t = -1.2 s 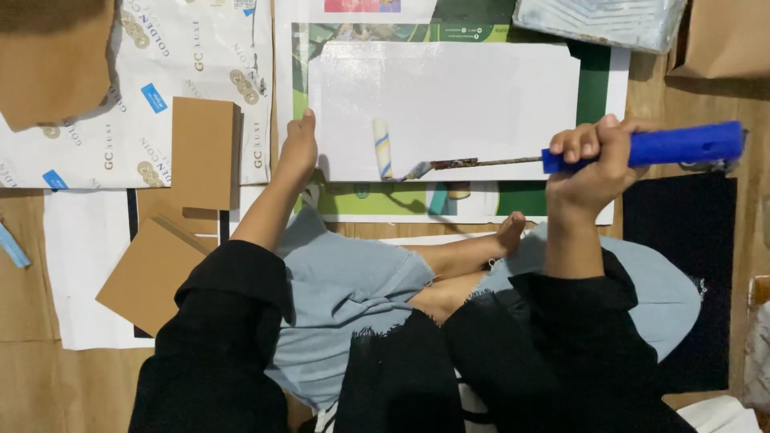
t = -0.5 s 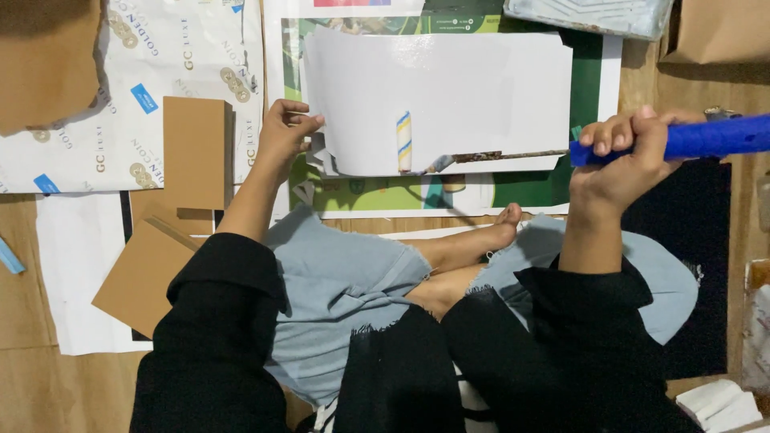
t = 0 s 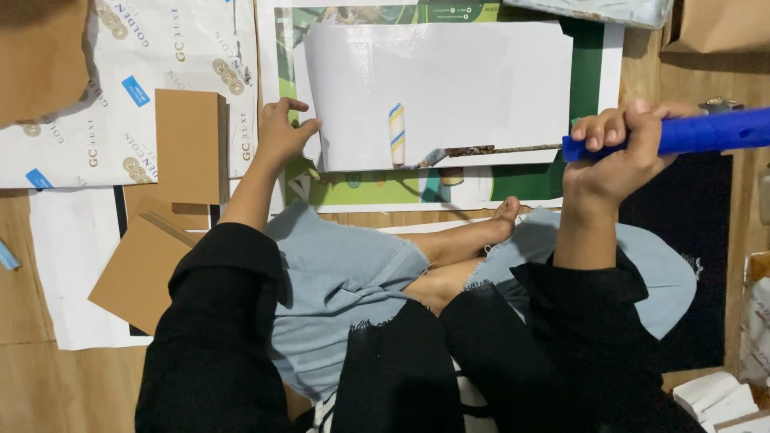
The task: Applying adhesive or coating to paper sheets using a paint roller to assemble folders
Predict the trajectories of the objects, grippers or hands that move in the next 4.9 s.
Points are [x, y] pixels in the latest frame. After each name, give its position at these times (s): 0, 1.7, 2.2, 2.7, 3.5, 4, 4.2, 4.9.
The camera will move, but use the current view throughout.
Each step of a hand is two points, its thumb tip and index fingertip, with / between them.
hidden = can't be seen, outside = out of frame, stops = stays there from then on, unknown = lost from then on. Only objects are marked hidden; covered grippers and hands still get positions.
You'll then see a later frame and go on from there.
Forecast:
paint roller with blue handle: [573, 148] [756, 178] [636, 121] [638, 149] [668, 183] [653, 203] [671, 243] [679, 280]
left hand: [317, 121]/[306, 110] [284, 132]/[291, 128] [285, 130]/[291, 125] [285, 131]/[292, 127] [283, 129]/[290, 122] [283, 133]/[291, 120] [287, 134]/[290, 116] [291, 137]/[290, 115]
right hand: [630, 105]/[650, 119] outside [667, 150]/[676, 157] [668, 163]/[673, 172] [705, 191]/[720, 202] [677, 235]/[687, 249] [707, 270]/[717, 284] [734, 321]/[742, 334]

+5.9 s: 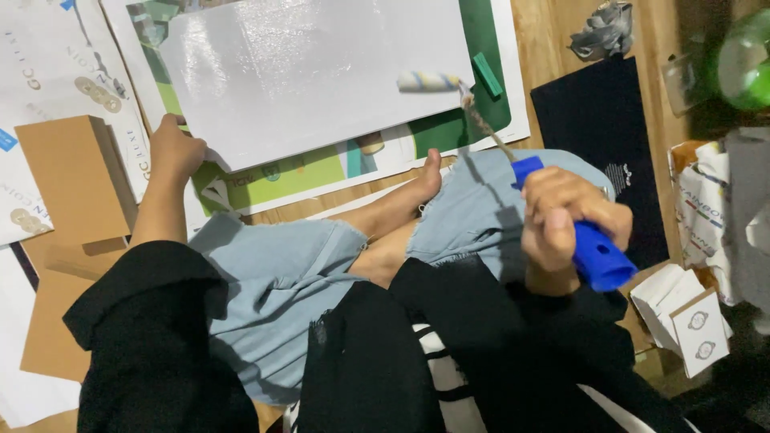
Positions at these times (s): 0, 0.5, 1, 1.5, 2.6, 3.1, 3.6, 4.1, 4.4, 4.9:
paint roller with blue handle: [528, 171] [473, 6] [449, 53] [431, 54] [251, 118] [258, 128] [248, 147] [396, 83] [463, 67] [484, 60]
left hand: [193, 144]/[182, 120] [196, 144]/[183, 122] [202, 145]/[186, 124] [203, 147]/[188, 125] [202, 144]/[195, 130] [170, 120]/[200, 132] [202, 140]/[201, 145] [205, 145]/[189, 131] [199, 143]/[189, 135] [193, 131]/[185, 123]
right hand: [556, 202]/[568, 210] [491, 26]/[505, 17] [464, 75]/[478, 91] [458, 85]/[473, 100] [271, 171]/[284, 169] [297, 176]/[313, 185] [279, 193]/[294, 195] [406, 116]/[413, 125] [475, 72]/[482, 89] [517, 64]/[531, 71]

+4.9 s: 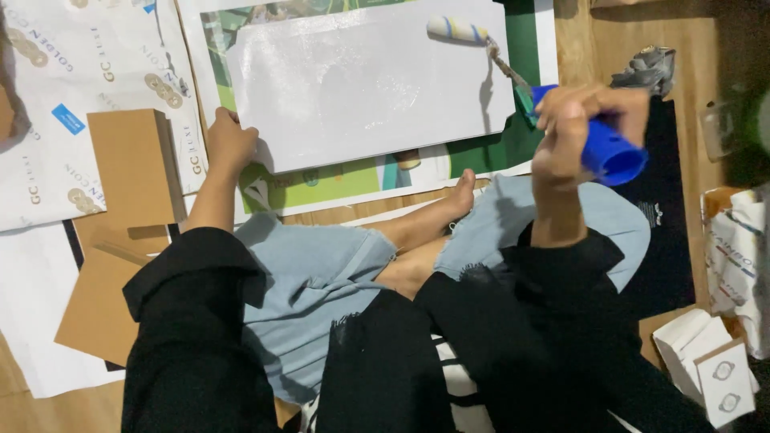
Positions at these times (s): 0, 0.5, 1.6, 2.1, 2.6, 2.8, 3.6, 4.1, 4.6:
paint roller with blue handle: [544, 97] [629, 54] [573, 53] [573, 53] [573, 53] [573, 53] outside outside outside
white paper sheet with notched corners: [371, 85] [374, 83] [294, 60] outside outside outside outside hidden hidden
left hand: [245, 134]/[239, 126] [254, 125]/[257, 108] [106, 104]/[95, 111] outside [219, 89]/[173, 51] [263, 106]/[240, 75] [286, 142]/[271, 134] [299, 147]/[276, 130] [300, 149]/[275, 130]
right hand: [576, 104]/[590, 112] [708, 112]/[683, 89] [477, 83]/[486, 40] [389, 37]/[402, 10] [369, 7]/[378, 19] [460, 19]/[459, 30] outside outside/[637, 8] outside

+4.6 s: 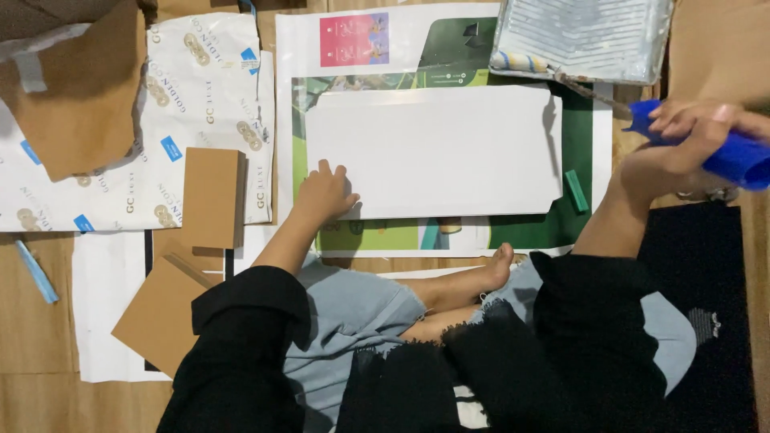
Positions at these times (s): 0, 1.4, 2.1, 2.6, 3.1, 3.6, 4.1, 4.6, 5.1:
paint roller with blue handle: [644, 115] [642, 67] [621, 24] [599, 81] [578, 137] [731, 166] [420, 173] [468, 199] [442, 215]
left hand: [357, 195]/[339, 175] [358, 196]/[339, 179] [335, 195]/[341, 176] [327, 181]/[338, 169] [295, 155]/[289, 140] [225, 130]/[228, 119] [220, 137]/[222, 125] [236, 140]/[241, 135] [262, 145]/[266, 140]
right hand: [717, 110]/[723, 117] [624, 46]/[625, 58] [639, 24]/[635, 42] unknown

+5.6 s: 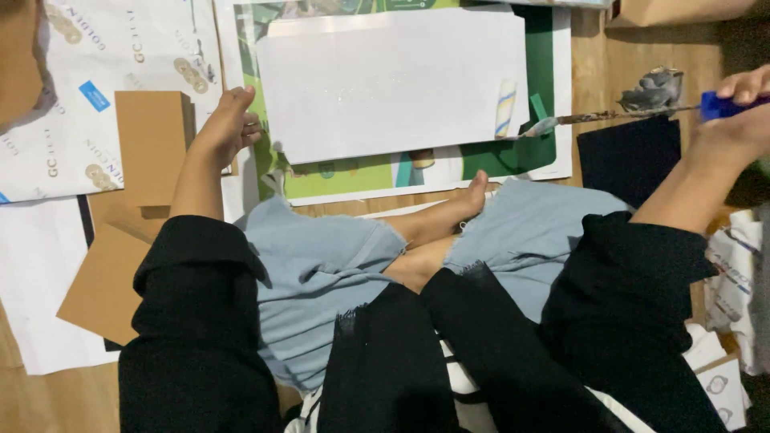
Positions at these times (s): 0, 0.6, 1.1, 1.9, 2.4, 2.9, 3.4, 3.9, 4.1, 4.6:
paint roller with blue handle: [711, 106] [673, 128] [681, 124] [617, 134] [375, 132] [311, 119] [323, 87] [352, 103] [356, 73] [386, 118]
white paper sheet with notched corners: [392, 87] [392, 87] [392, 87] [392, 87] [405, 77] [405, 81] [401, 80] stops
left hand: [250, 87]/[245, 90] [262, 102]/[245, 102] [265, 109]/[258, 119] [271, 104]/[260, 110] [267, 124]/[274, 125] [276, 127]/[278, 129] [278, 125]/[275, 122] [282, 122]/[285, 121] [280, 119]/[268, 107] [278, 116]/[263, 103]
right hand: outside/[757, 84] [752, 93]/[732, 113] [767, 102]/[743, 108] [688, 126]/[664, 125] [412, 182]/[422, 181] [336, 162]/[347, 165] [354, 125]/[359, 129] [383, 137]/[395, 144] [395, 99]/[408, 99] [421, 147]/[435, 154]

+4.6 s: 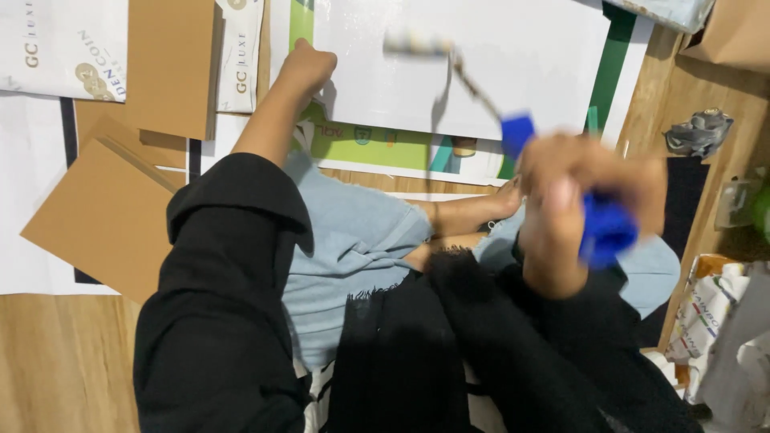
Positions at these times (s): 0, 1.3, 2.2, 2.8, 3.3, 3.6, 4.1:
paint roller with blue handle: [517, 132] [600, 152] [664, 122] [676, 149] [680, 156] [693, 199] [661, 211]
white paper sheet with notched corners: [455, 63] [455, 70] [456, 72] [462, 69] [457, 78] stops
left hand: [320, 67]/[301, 46] [332, 63]/[298, 39] [338, 58]/[302, 37] [315, 49]/[316, 35] [312, 60]/[303, 29] [307, 59]/[297, 29] [308, 63]/[299, 36]
right hand: [554, 179]/[567, 191] [641, 172]/[647, 183] [694, 142]/[693, 150] [714, 183]/[719, 201] [705, 194]/[709, 199] [755, 241]/[757, 251] [690, 254]/[694, 254]

